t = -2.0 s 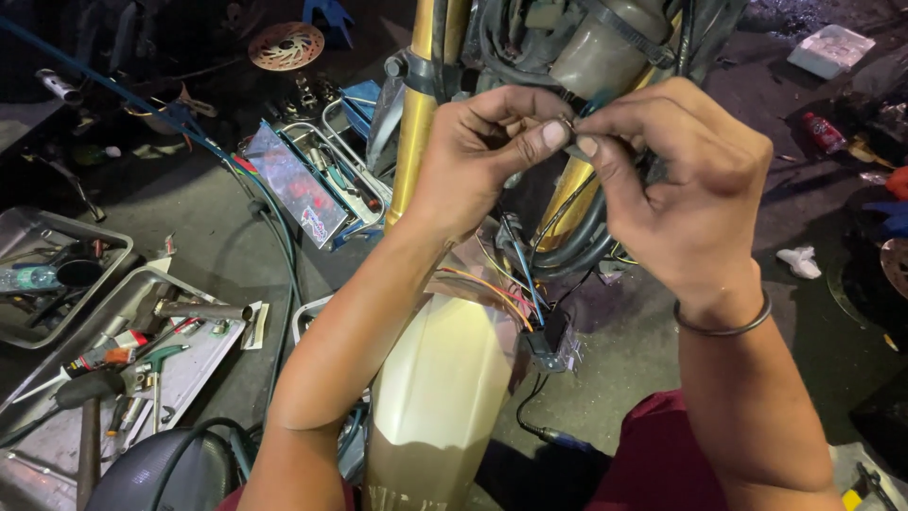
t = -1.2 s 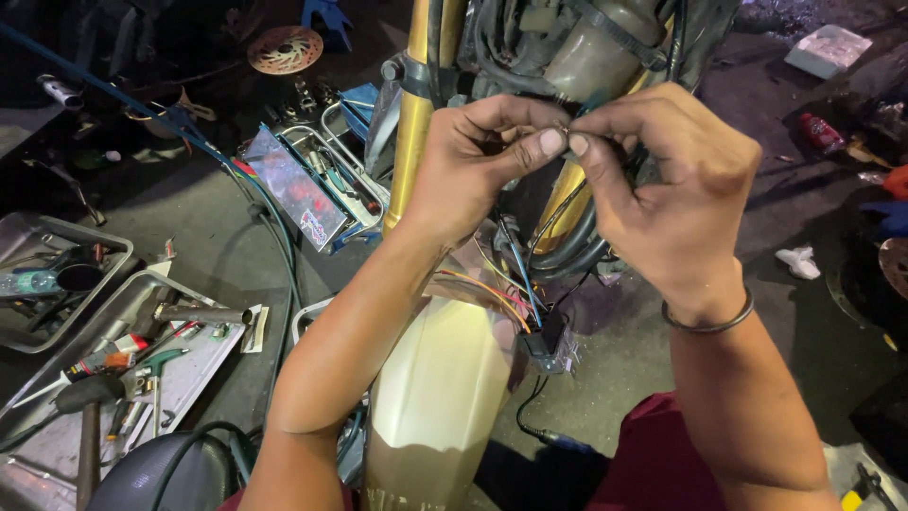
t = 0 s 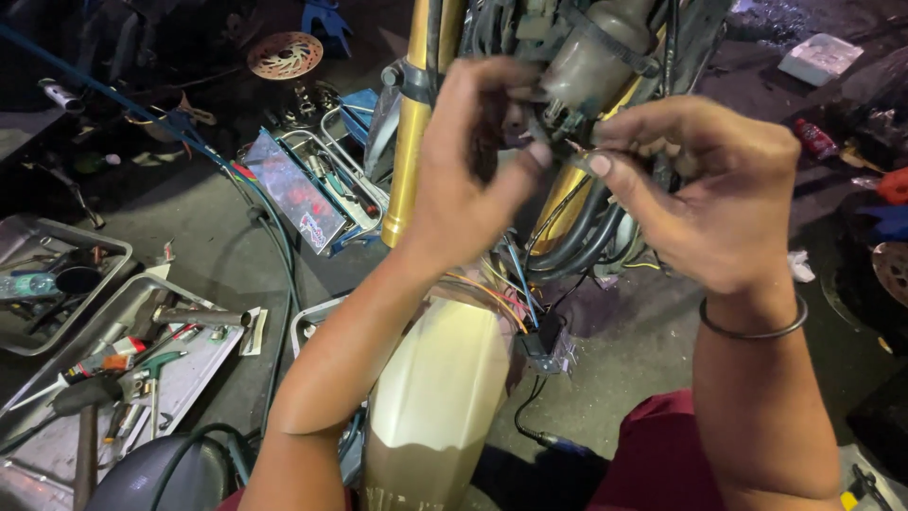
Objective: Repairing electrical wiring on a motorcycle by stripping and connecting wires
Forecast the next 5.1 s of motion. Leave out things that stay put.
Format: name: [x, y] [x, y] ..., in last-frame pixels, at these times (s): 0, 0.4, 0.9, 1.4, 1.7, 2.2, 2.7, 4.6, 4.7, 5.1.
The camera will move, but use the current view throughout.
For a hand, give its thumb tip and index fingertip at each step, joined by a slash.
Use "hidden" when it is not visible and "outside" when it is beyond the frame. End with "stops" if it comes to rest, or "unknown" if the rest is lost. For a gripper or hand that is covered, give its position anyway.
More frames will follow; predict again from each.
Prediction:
yellow-handled wire cutters: [857, 490] [857, 490] [857, 490] [857, 490] [857, 490] [857, 490] [857, 490] hidden [772, 465] [523, 200]
thin black wire lead with stripped ends: [563, 203] [609, 173] [608, 165] [564, 200] [546, 208] hidden hidden hidden hidden hidden
black-sleeved motorcycle harness wires: [536, 125] [539, 124] [543, 122] [546, 120] [564, 129] hidden hidden hidden hidden [508, 139]
left hand: [548, 148]/[540, 96] [583, 181]/[560, 180] [579, 182]/[538, 168] [555, 137]/[533, 137] [577, 138]/[566, 115] [533, 146]/[529, 143] [477, 122]/[423, 122] [516, 184]/[522, 139] [519, 175]/[525, 142] [501, 141]/[507, 146]
right hand: [591, 153]/[610, 141] [592, 175]/[599, 151] [611, 170]/[618, 160] [627, 204]/[631, 167] [630, 130]/[649, 124] [602, 107]/[653, 121] [771, 217]/[753, 214] unknown

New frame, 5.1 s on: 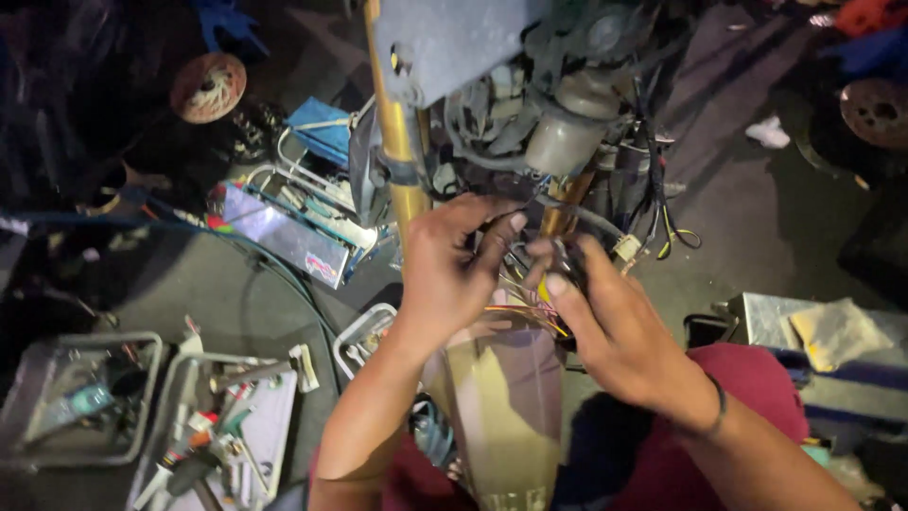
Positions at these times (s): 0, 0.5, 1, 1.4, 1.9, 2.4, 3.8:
yellow-handled wire cutters: [556, 270] [530, 246] [522, 234] [518, 229] [517, 231] [515, 232] [526, 234]
black-sleeved motorcycle harness wires: [522, 210] [526, 216] [508, 210] [508, 194] [519, 194] stops
left hand: [517, 216]/[521, 214] [518, 218]/[522, 215] [502, 211]/[507, 212] [510, 216]/[502, 210] [516, 210]/[520, 208] [518, 202]/[524, 200] [517, 205]/[499, 217]
right hand: [559, 284]/[539, 272] [509, 242]/[510, 239] [505, 240]/[520, 255] [504, 230]/[517, 242] [510, 240]/[516, 246] [504, 233]/[512, 234] [517, 227]/[520, 250]

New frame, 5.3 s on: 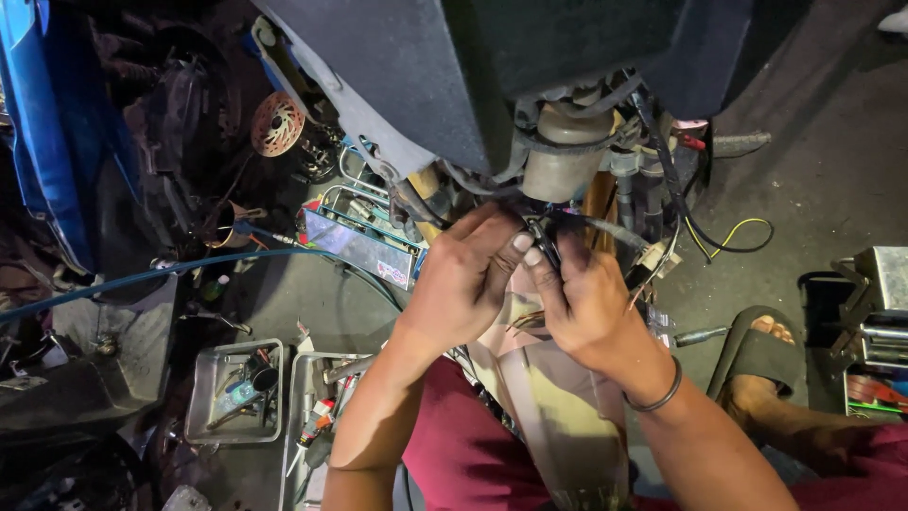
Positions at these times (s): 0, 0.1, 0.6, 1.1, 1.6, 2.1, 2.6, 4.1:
left hand: [526, 240]/[527, 247] [528, 240]/[525, 247] [534, 239]/[519, 229] [532, 240]/[516, 257] [527, 238]/[511, 253] [527, 240]/[512, 249] [515, 231]/[514, 256] [525, 234]/[529, 263]
right hand: [531, 254]/[546, 266] [533, 249]/[547, 260] [541, 250]/[551, 255] [529, 250]/[537, 269] [532, 249]/[535, 268] [533, 257]/[533, 270] [529, 246]/[530, 278] [538, 259]/[553, 281]

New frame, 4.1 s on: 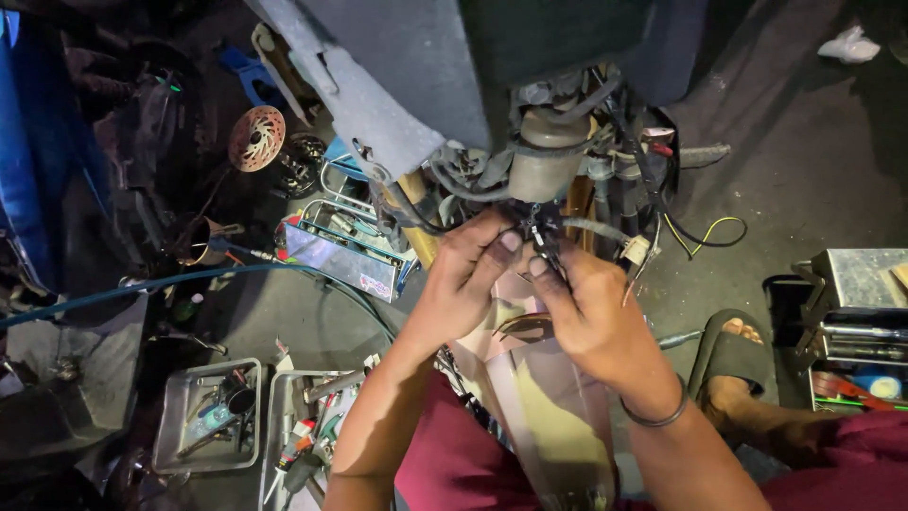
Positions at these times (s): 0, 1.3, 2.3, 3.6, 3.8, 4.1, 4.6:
yellow-handled wire cutters: [548, 253] [537, 245] [540, 252] outside [896, 332] [875, 358] [861, 337]
black-sleeved motorcycle harness wires: [522, 226] [508, 229] [513, 224] [522, 224] [528, 220] [518, 243] [510, 253]
left hand: [515, 233]/[519, 262] [510, 239]/[508, 258] [512, 239]/[500, 263] [516, 224]/[525, 222] [520, 222]/[517, 219] [521, 251]/[515, 247] [634, 316]/[593, 286]
right hand: [527, 259]/[542, 280] [522, 256]/[543, 265] [533, 261]/[531, 278] outside outside [899, 361]/outside outside

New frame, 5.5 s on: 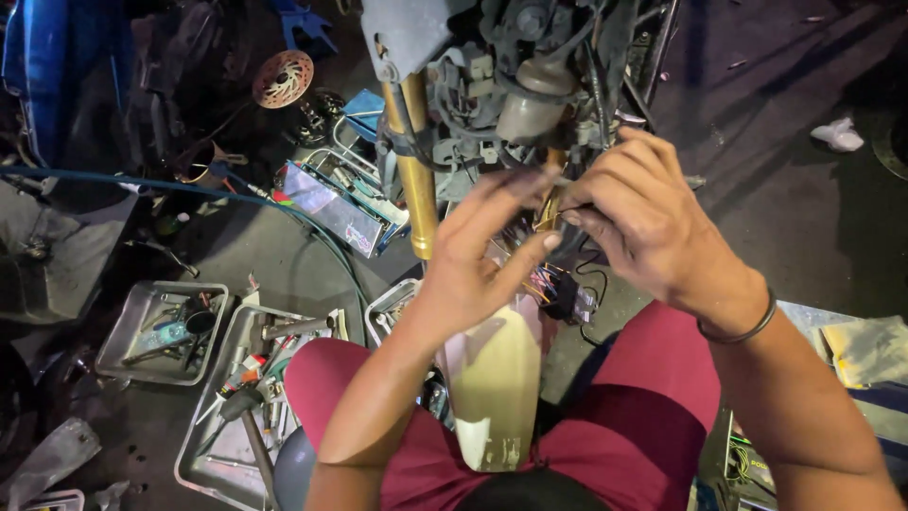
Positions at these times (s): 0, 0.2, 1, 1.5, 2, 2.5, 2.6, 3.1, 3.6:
thin black wire lead with stripped ends: [562, 216] [552, 217] [554, 230] [547, 232] [546, 233] [557, 218] [547, 209] [531, 173] [514, 175]
left hand: [554, 234]/[548, 183] [543, 224]/[541, 207] [523, 233]/[542, 221] [516, 229]/[499, 227] [520, 224]/[491, 244] [502, 199]/[477, 192] [517, 198]/[497, 171] [493, 179]/[489, 167] [499, 193]/[500, 192]
right hand: [568, 212]/[576, 208] [559, 212]/[564, 207] [557, 226]/[564, 220] [555, 221]/[558, 224] [560, 222]/[560, 227] [560, 214]/[563, 213] [553, 204]/[561, 205] [538, 175]/[544, 168] [522, 170]/[525, 172]

